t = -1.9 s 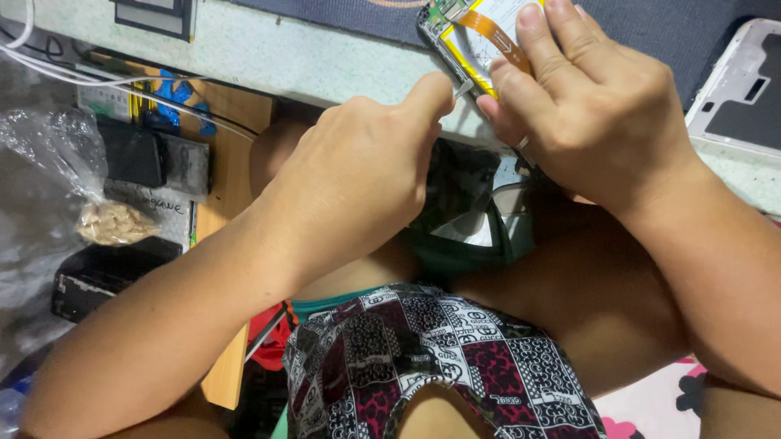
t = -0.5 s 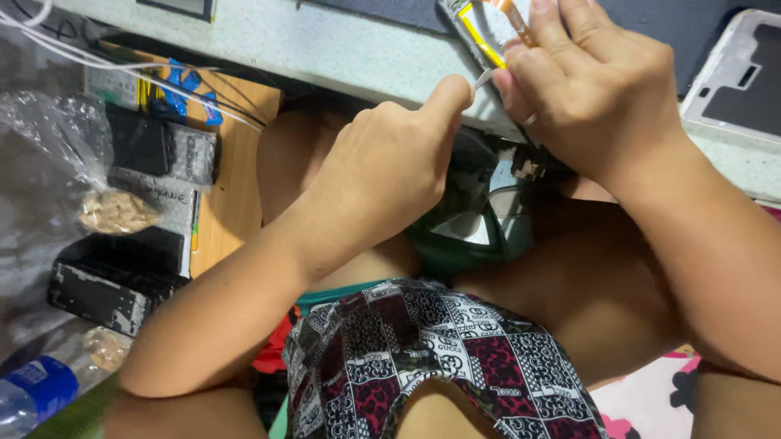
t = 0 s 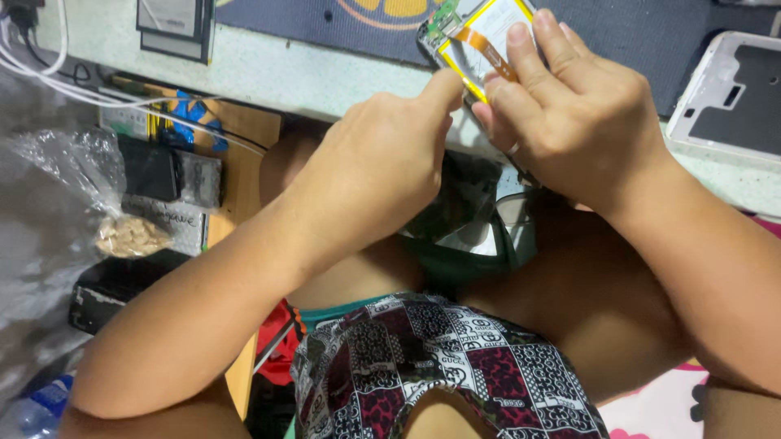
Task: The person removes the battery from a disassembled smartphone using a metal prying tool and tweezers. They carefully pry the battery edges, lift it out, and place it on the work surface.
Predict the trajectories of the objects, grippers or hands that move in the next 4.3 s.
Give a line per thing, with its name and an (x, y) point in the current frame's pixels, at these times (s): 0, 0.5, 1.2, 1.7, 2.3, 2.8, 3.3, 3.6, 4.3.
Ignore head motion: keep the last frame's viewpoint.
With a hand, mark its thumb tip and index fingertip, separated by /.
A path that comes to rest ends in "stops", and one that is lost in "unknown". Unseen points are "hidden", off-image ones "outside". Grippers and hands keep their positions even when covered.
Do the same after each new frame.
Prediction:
opened smartphone with yellow-edged battery: (512, 67) (509, 70) (526, 78) (529, 76) (533, 77) (530, 69) (524, 73) stops
metal prying tool: (465, 98) (461, 108) (465, 103) (467, 102) (478, 113) (452, 95) (457, 98) stops
left hand: (443, 122)/(447, 101) (443, 152)/(458, 108) (429, 144)/(444, 123) (434, 151)/(462, 98) (470, 138)/(475, 114) (427, 133)/(428, 115) (435, 128)/(438, 111) (436, 127)/(440, 110) (441, 121)/(455, 99)
right hand: (484, 101)/(501, 77) (482, 102)/(496, 72) (489, 115)/(501, 73) (496, 117)/(511, 75) (496, 118)/(524, 72) (500, 96)/(512, 54) (497, 97)/(507, 61) (497, 97)/(501, 60) (494, 99)/(509, 67)

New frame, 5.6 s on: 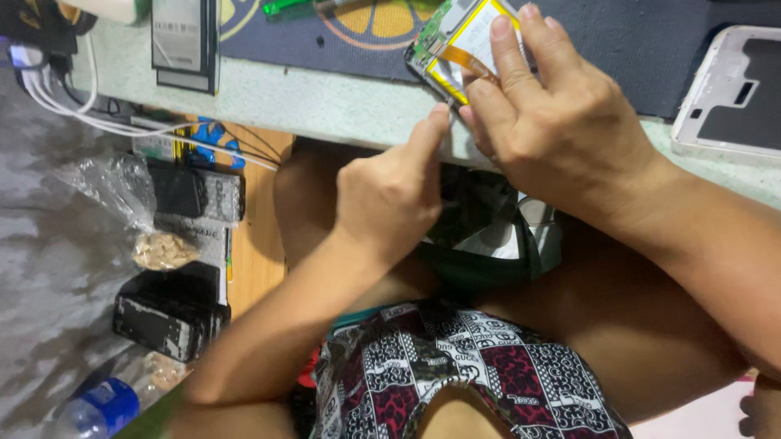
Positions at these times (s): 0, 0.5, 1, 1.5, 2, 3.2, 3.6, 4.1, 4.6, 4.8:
opened smartphone with yellow-edged battery: (503, 76) (508, 83) (512, 78) (511, 81) (507, 76) (507, 82) (530, 88) (516, 86) stops
metal prying tool: (448, 107) (450, 116) (431, 102) (438, 103) (443, 103) (445, 118) (458, 130) (448, 130) (444, 119) (448, 121)
left hand: (433, 144)/(446, 110) (438, 144)/(438, 134) (413, 125)/(409, 119) (422, 121)/(423, 113) (426, 114)/(423, 110) (436, 143)/(441, 122) (449, 146)/(445, 137) (429, 161)/(435, 141) (420, 148)/(423, 140) (424, 149)/(426, 143)
right hand: (473, 111)/(495, 78) (470, 127)/(481, 74) (481, 103)/(494, 78) (481, 100)/(493, 83) (478, 98)/(496, 87) (465, 115)/(484, 81) (482, 121)/(495, 95) (477, 125)/(475, 80) (477, 119)/(475, 73) (478, 118)/(474, 72)

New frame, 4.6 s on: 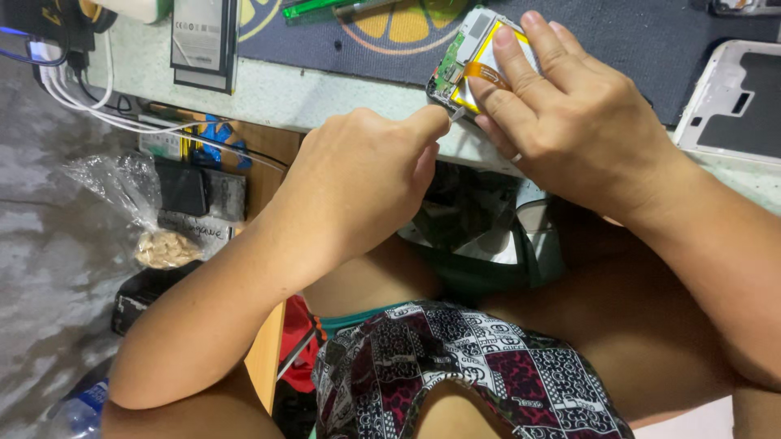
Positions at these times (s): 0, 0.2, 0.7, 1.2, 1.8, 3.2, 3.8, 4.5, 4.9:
metal prying tool: (454, 117) (457, 120) (457, 119) (458, 119) (452, 120) (445, 119) (452, 151) (437, 181) (456, 149)
left hand: (431, 145)/(433, 137) (434, 145)/(436, 141) (430, 154)/(442, 132) (435, 157)/(450, 119) (439, 149)/(435, 144) (443, 136)/(438, 135) (430, 187)/(442, 160) (438, 201)/(442, 164) (439, 185)/(447, 146)
right hand: (483, 119)/(482, 75) (484, 118)/(481, 74) (480, 111)/(478, 73) (477, 111)/(476, 72) (479, 119)/(478, 78) (477, 122)/(479, 81) (490, 140)/(486, 111) (484, 146)/(482, 106) (484, 131)/(477, 97)

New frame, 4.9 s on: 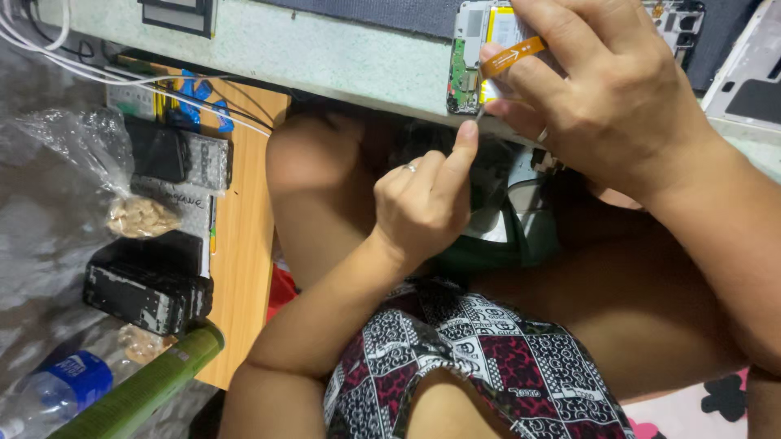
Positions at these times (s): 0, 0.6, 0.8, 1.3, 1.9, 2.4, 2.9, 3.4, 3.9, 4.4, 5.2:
opened smartphone with yellow-edged battery: (571, 56) (578, 58) (583, 63) (586, 61) (601, 50) (562, 30) (547, 42) (539, 60) (542, 62) (578, 68) (591, 43)
metal prying tool: (477, 118) (473, 120) (481, 120) (493, 120) (474, 105) (443, 104) (467, 102) (472, 125) (466, 139) (414, 164) (454, 74)
left hand: (454, 159)/(470, 115) (450, 159)/(466, 129) (469, 151)/(471, 133) (483, 148)/(488, 125) (469, 124)/(469, 112) (449, 124)/(452, 90) (466, 120)/(469, 94) (458, 149)/(464, 131) (462, 155)/(448, 146) (420, 196)/(418, 151) (400, 103)/(435, 74)
right hand: (511, 99)/(511, 58) (518, 110)/(523, 42) (524, 111)/(545, 52) (531, 108)/(550, 46) (545, 115)/(557, 38) (529, 105)/(550, 2) (513, 101)/(539, 11) (520, 106)/(522, 48) (521, 103)/(527, 53) (543, 102)/(528, 62) (566, 110)/(528, 40)

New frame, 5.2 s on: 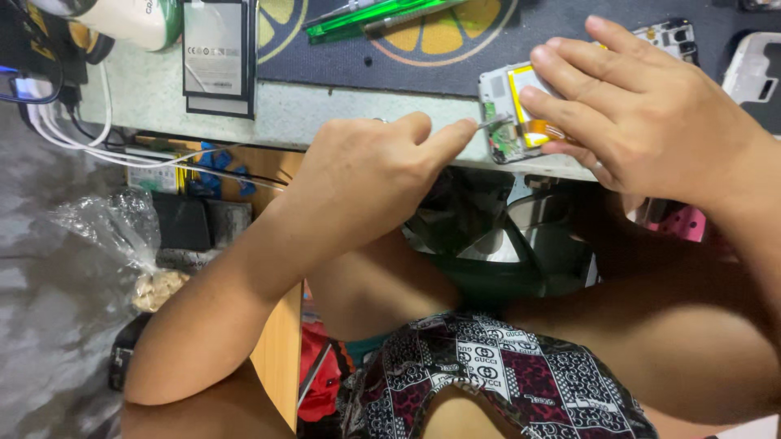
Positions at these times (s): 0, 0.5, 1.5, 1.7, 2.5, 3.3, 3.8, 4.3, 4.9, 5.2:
opened smartphone with yellow-edged battery: (586, 93) (574, 96) (581, 109) (582, 108) (587, 119) (590, 113) (581, 115) (585, 103) (564, 90) (557, 95)
metal prying tool: (476, 127) (488, 123) (504, 156) (499, 183) (524, 180) (497, 179) (512, 159) (507, 163) (499, 157) (501, 175)
left hand: (430, 154)/(459, 128) (450, 148)/(449, 137) (475, 204)/(496, 162) (492, 215)/(507, 166) (500, 213)/(518, 177) (502, 199)/(504, 178) (495, 201)/(509, 158) (490, 188)/(496, 173) (472, 198)/(488, 162) (486, 208)/(492, 184)
right hand: (571, 147)/(533, 94) (558, 140)/(531, 98) (584, 161)/(534, 129) (596, 176)/(546, 141) (544, 200)/(536, 130) (555, 182)/(536, 126) (543, 182)/(536, 123) (550, 174)/(536, 126) (537, 176)/(518, 132) (554, 187)/(533, 140)

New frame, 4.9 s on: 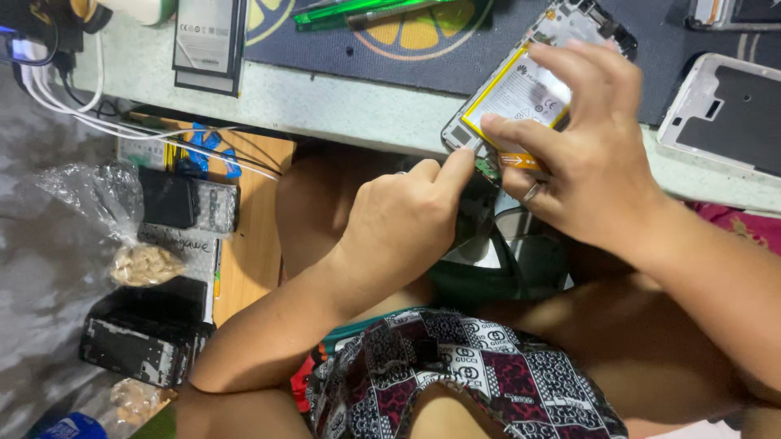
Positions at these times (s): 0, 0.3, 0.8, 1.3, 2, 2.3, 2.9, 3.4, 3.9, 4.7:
opened smartphone with yellow-edged battery: (537, 90) (531, 95) (479, 92) (494, 70) (493, 80) (498, 80) (538, 74) (529, 75) (515, 89) (523, 94)
metal prying tool: (475, 150) (475, 168) (489, 212) (400, 138) (413, 106) (416, 104) (471, 16) (501, 10) (448, 11) (503, 65)
left hand: (448, 189)/(464, 155) (460, 199)/(467, 175) (484, 237)/(491, 216) (393, 173)/(400, 131) (377, 133)/(395, 109) (380, 131)/(396, 109) (454, 36)/(451, 9) (468, 18)/outside (462, 4)/outside (490, 38)/(485, 39)
right hand: (511, 171)/(492, 127) (527, 183)/(507, 136) (566, 164)/(510, 131) (518, 113)/(536, 11) (477, 121)/(499, 50) (473, 134)/(500, 41) (474, 129)/(532, 22) (465, 122)/(523, 44) (467, 131)/(523, 54) (466, 127)/(527, 64)

